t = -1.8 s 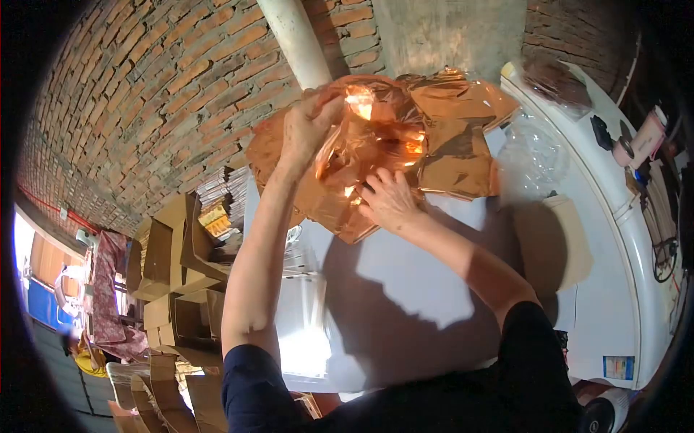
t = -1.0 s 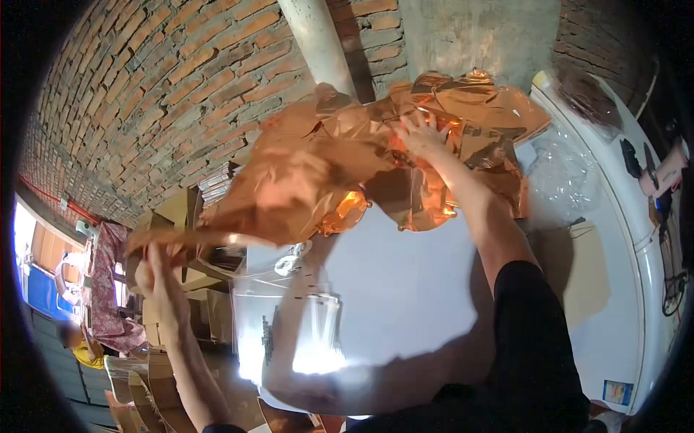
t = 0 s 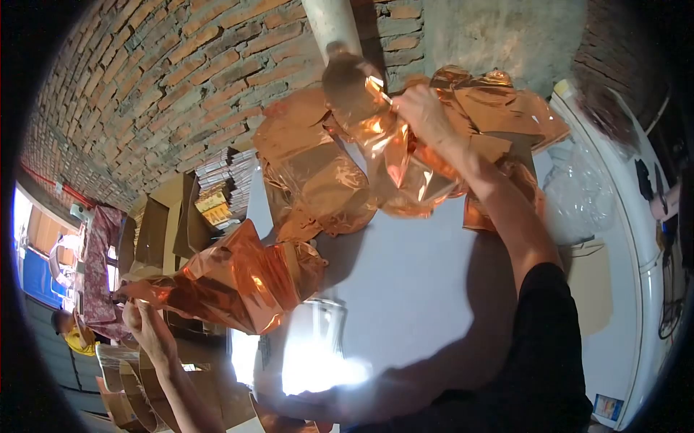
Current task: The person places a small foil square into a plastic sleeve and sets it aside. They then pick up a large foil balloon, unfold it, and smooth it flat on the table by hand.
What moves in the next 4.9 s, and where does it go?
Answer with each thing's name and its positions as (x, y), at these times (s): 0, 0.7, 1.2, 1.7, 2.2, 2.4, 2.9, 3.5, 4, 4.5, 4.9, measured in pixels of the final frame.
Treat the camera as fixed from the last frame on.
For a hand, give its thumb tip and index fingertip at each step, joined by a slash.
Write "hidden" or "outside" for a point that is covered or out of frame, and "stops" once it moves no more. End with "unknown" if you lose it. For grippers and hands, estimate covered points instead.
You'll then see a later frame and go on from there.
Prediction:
copper foil letter A balloon: (236, 281) (227, 283) (289, 224) (382, 307) (426, 315) (429, 309) (431, 306) stops
small folded foil square: (510, 195) (510, 195) (510, 195) (510, 195) (510, 195) (510, 195) (510, 195) (527, 178) (548, 69) (545, 128) hidden
crinkled copper foil balloon: (388, 141) (396, 143) (413, 146) stops
left hand: (136, 297)/(147, 296) (134, 297)/(136, 287) (139, 334)/(180, 328) (348, 432)/(366, 418) outside/(417, 404) (452, 405)/(456, 365) (453, 383)/(453, 344) (451, 385)/(451, 345) (452, 385)/(450, 342) (450, 385)/(445, 344) (446, 379)/(438, 346)
right hand: (401, 112)/(396, 106) (411, 126)/(410, 99) (412, 217)/(390, 184) (460, 318)/(445, 326) (481, 310)/(476, 298) (480, 310)/(474, 296) (528, 258)/(533, 236) (524, 172)/(523, 165) (539, 83)/(534, 66) (491, 128)/(487, 119) (394, 198)/(392, 192)

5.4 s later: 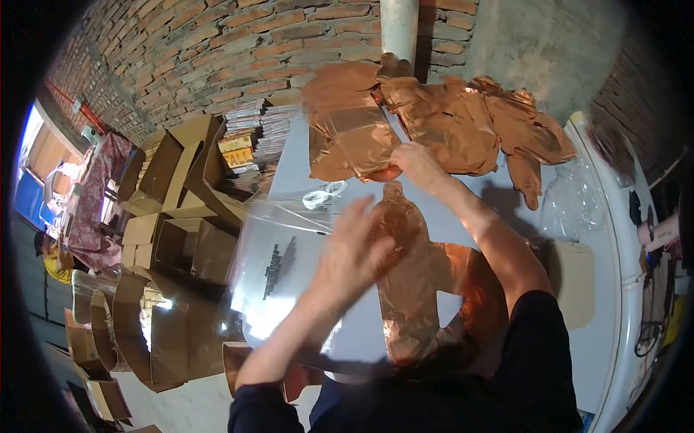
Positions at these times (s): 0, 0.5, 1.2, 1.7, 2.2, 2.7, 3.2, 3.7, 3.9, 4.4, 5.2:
wide copper foil balloon: (349, 124) (351, 119) (351, 121) (351, 120) (351, 119) (350, 119) (348, 116) (350, 96) (350, 88) (271, 35) (427, 114)
left hand: (391, 245)/(383, 207) (377, 159)/(372, 155) (370, 153)/(372, 160) (369, 150)/(371, 159) (371, 152)/(374, 161) (379, 155)/(376, 162) (368, 147)/(375, 152) (369, 114)/(365, 122) (366, 100)/(363, 112) (196, 7)/outside unknown
right hand: (394, 163)/(395, 162) (389, 150)/(384, 138) (391, 157)/(395, 154) (393, 156)/(395, 153) (387, 149)/(393, 153) (377, 139)/(388, 141) (380, 159)/(382, 150) (370, 161)/(372, 153) (352, 157)/(348, 135) (341, 140)/(344, 114) (398, 185)/(375, 198)

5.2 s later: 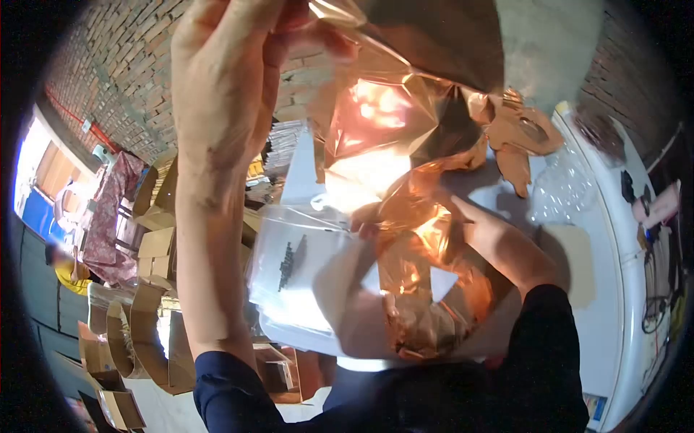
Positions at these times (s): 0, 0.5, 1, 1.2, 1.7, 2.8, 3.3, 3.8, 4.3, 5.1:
wide copper foil balloon: (401, 119) (396, 215) (462, 284) (450, 293) (452, 294) (451, 287) (458, 283) (455, 279) (457, 279) (441, 273)
left hand: outside (282, 226)/(332, 213) (404, 352)/(412, 340) (387, 358)/(393, 336) (394, 354)/(389, 338) (390, 348)/(389, 338) (411, 341)/(415, 316) (425, 338)/(431, 305) stops
right hand: (387, 180)/(370, 193) (477, 225)/(461, 233) (464, 204)/(469, 200) (456, 212)/(461, 208) (452, 212)/(457, 210) (447, 204)/(451, 202) (450, 208)/(448, 205) (458, 194)/(458, 184) (443, 255)/(450, 224) (406, 219)/(404, 197)

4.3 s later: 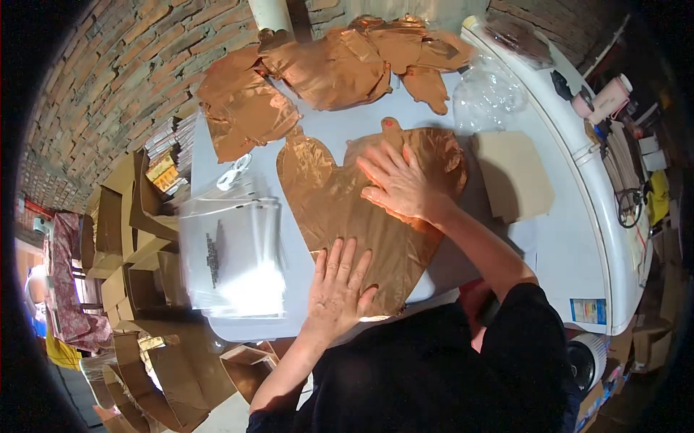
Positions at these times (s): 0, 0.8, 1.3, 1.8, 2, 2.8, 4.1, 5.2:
wide copper foil balloon: (396, 216) (376, 215) (384, 205) stops
long copper foil balloon with neck: hidden hidden hidden hidden (431, 49) (413, 27) (381, 216) (202, 214)
rounded copper foil balloon: hidden hidden hidden hidden hidden (421, 33) (414, 204) (396, 7)
left hand: (374, 290)/(368, 251) (376, 290)/(364, 254) (379, 290)/(362, 252) (380, 291)/(365, 252) (376, 288)/(358, 252) (372, 283)/(354, 253) (322, 170)/(311, 140) (148, 198)/(160, 178)
right hand: (366, 194)/(364, 159) (315, 169)/(307, 147) (383, 114)/(383, 104) (419, 84)/(420, 80) (425, 72)/(424, 70) (434, 20)/(439, 21) (283, 146)/(294, 129) (452, 13)/(446, 11)

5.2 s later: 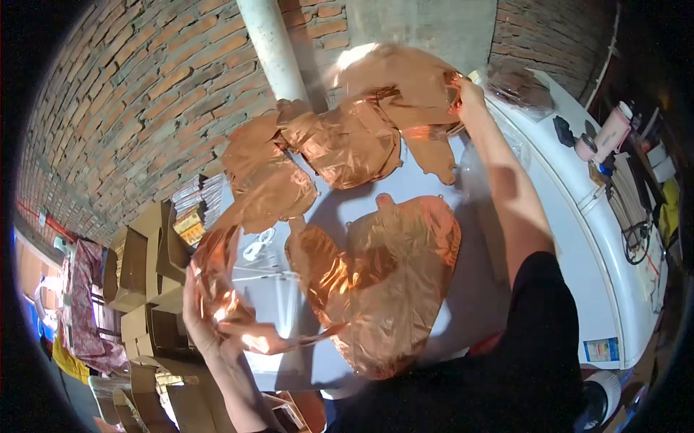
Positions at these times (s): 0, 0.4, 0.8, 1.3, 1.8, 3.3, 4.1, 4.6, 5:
long copper foil balloon with neck: (233, 292) (266, 291) (319, 303) (335, 327) (349, 292) (435, 318) (385, 308) (382, 306) (382, 303)
rounded copper foil balloon: (399, 81) (427, 108) (410, 129) stops
left hand: (186, 276)/(195, 258) (224, 278)/(228, 259) (260, 258)/(273, 252) (293, 335)/(304, 309) (326, 343)/(341, 301) (402, 402)/(407, 396) (375, 385)/(375, 392) (357, 387)/(347, 380) (360, 380)/(348, 369)
right hand: (453, 78)/(447, 76) (424, 127)/(431, 119) (376, 121)/(378, 113) (394, 172)/(383, 169) (410, 188)/(414, 200) (424, 192)/(424, 188) (364, 218)/(370, 210) stops

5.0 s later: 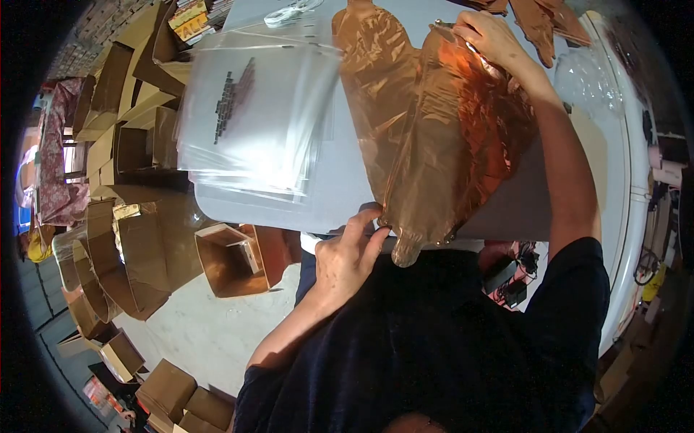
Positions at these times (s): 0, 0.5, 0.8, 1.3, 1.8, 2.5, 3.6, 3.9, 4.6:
long copper foil balloon with neck: (450, 135) (450, 136) (452, 139) (456, 136) (456, 136) (452, 145) (445, 150) stops
left hand: (381, 233)/(371, 211) (380, 229)/(372, 213) (382, 228)/(373, 214) (383, 230)/(374, 217) (384, 230)/(374, 218) (384, 229)/(375, 217) (401, 153)/(413, 125) (400, 152)/(413, 123) (393, 155)/(405, 125)
right hand: (456, 27)/(463, 28) (455, 28)/(463, 30) (455, 29)/(465, 32) (453, 31)/(464, 30) (447, 32)/(455, 28) (442, 61)/(436, 49) (442, 70)/(430, 52) (444, 75)/(429, 59) (440, 73)/(432, 51)

